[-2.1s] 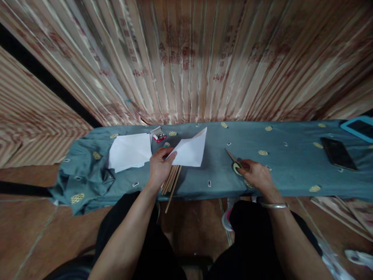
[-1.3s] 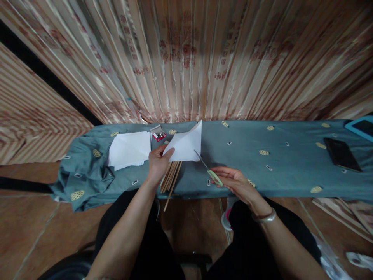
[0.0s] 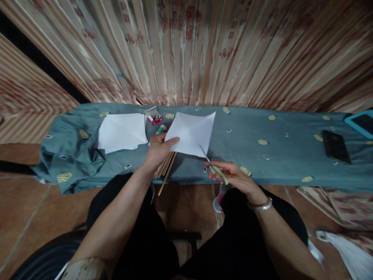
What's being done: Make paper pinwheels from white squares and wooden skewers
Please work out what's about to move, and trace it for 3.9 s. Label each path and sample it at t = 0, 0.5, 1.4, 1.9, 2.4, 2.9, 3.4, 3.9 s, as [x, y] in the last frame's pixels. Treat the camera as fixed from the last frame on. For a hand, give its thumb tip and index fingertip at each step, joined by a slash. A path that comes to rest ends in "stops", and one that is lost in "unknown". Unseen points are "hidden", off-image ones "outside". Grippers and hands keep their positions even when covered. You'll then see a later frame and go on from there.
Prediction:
creased white paper square: [191, 133] [190, 135] [192, 136] [193, 138] [194, 139] stops
left hand: [179, 138]/[178, 138] [179, 139]/[177, 139] [181, 141]/[179, 141] [183, 143]/[180, 142] [185, 144]/[182, 144] stops
right hand: [211, 177]/[203, 166] [211, 179]/[203, 167] [209, 177]/[204, 168] [209, 176]/[204, 169] [208, 175]/[205, 170] stops

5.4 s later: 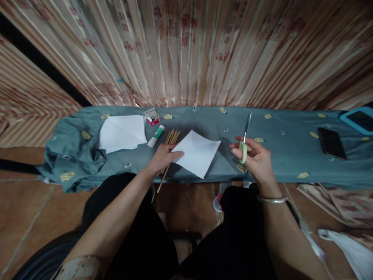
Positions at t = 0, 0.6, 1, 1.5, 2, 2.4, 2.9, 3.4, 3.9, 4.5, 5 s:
creased white paper square: [196, 152] [204, 163] [202, 155] [188, 140] [183, 138] [184, 140] [188, 135] [188, 134] [188, 134] [187, 133] [174, 137]
green-handled scissors: [244, 141] [225, 156] [226, 152] [211, 161] [193, 168] [192, 166] [193, 163] [193, 162] [192, 162] [189, 166] [223, 169]
left hand: [185, 154]/[183, 153] [192, 159]/[192, 152] [197, 151]/[193, 148] [182, 135]/[179, 134] [178, 134]/[174, 135] [179, 134]/[175, 134] [179, 134]/[176, 134] [178, 134]/[176, 133] [178, 134]/[176, 133] [176, 132]/[174, 132] [166, 136]/[164, 134]
right hand: [230, 151]/[233, 140] [220, 158]/[218, 147] [218, 154]/[219, 144] [209, 165]/[201, 162] [192, 167]/[186, 177] [187, 167]/[184, 173] [185, 165]/[185, 172] [184, 165]/[184, 170] [182, 166]/[183, 169] [181, 169]/[180, 171] [218, 178]/[210, 171]

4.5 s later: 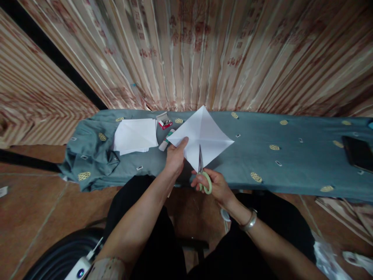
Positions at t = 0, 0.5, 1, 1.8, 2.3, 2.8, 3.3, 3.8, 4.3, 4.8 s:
creased white paper square: [200, 138] [187, 142] [209, 157] [203, 145] [190, 132] [191, 133] [193, 135] stops
green-handled scissors: [202, 172] [240, 177] [242, 149] [234, 144] [212, 172] [209, 178] [208, 176] stops
left hand: [191, 137]/[187, 136] [180, 140]/[177, 138] [197, 147]/[199, 150] [201, 149]/[195, 142] [190, 139]/[186, 137] [191, 138]/[186, 137] [194, 140]/[189, 140] [194, 139]/[189, 139] [192, 140]/[188, 139] [194, 141]/[189, 141]
right hand: [195, 175]/[192, 176] [236, 187]/[225, 178] [226, 158]/[229, 152] [217, 150]/[222, 147] [204, 180]/[205, 173] [202, 187]/[202, 186] [200, 184]/[202, 184] [200, 183]/[203, 183] stops

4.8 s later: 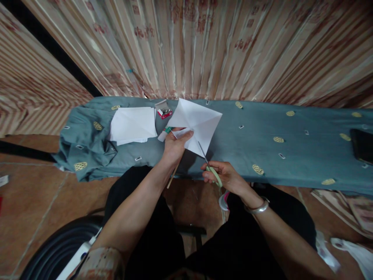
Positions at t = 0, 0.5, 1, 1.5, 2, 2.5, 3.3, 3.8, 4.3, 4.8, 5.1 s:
creased white paper square: [195, 125] [196, 125] [197, 126] [199, 127] [200, 127] [199, 127] [202, 129] stops
left hand: [195, 131]/[190, 131] [195, 131]/[188, 131] [196, 133]/[191, 132] [196, 135]/[191, 133] [197, 137]/[191, 133] [197, 137]/[192, 133] [200, 140]/[196, 135] stops

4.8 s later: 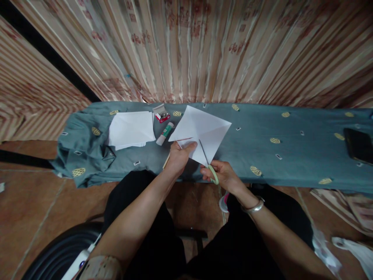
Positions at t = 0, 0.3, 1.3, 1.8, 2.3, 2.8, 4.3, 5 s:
creased white paper square: [200, 134] [200, 134] [195, 132] [196, 139] [215, 159] [210, 134] [195, 127] [195, 127]
green-handled scissors: [209, 165] [209, 165] [208, 169] [254, 148] [242, 150] [243, 141] [216, 169] [214, 169]
left hand: [198, 143]/[195, 140] [198, 144]/[195, 141] [194, 141]/[189, 137] [193, 148]/[188, 142] [207, 161]/[203, 154] [205, 145]/[206, 144] [199, 140]/[193, 131] [199, 141]/[192, 131]
right hand: [199, 171]/[200, 171] [199, 172]/[201, 173] [200, 178]/[202, 176] [245, 150]/[237, 150] [232, 157]/[230, 153] [227, 141]/[228, 142] [209, 174]/[205, 177] [207, 173]/[204, 177]

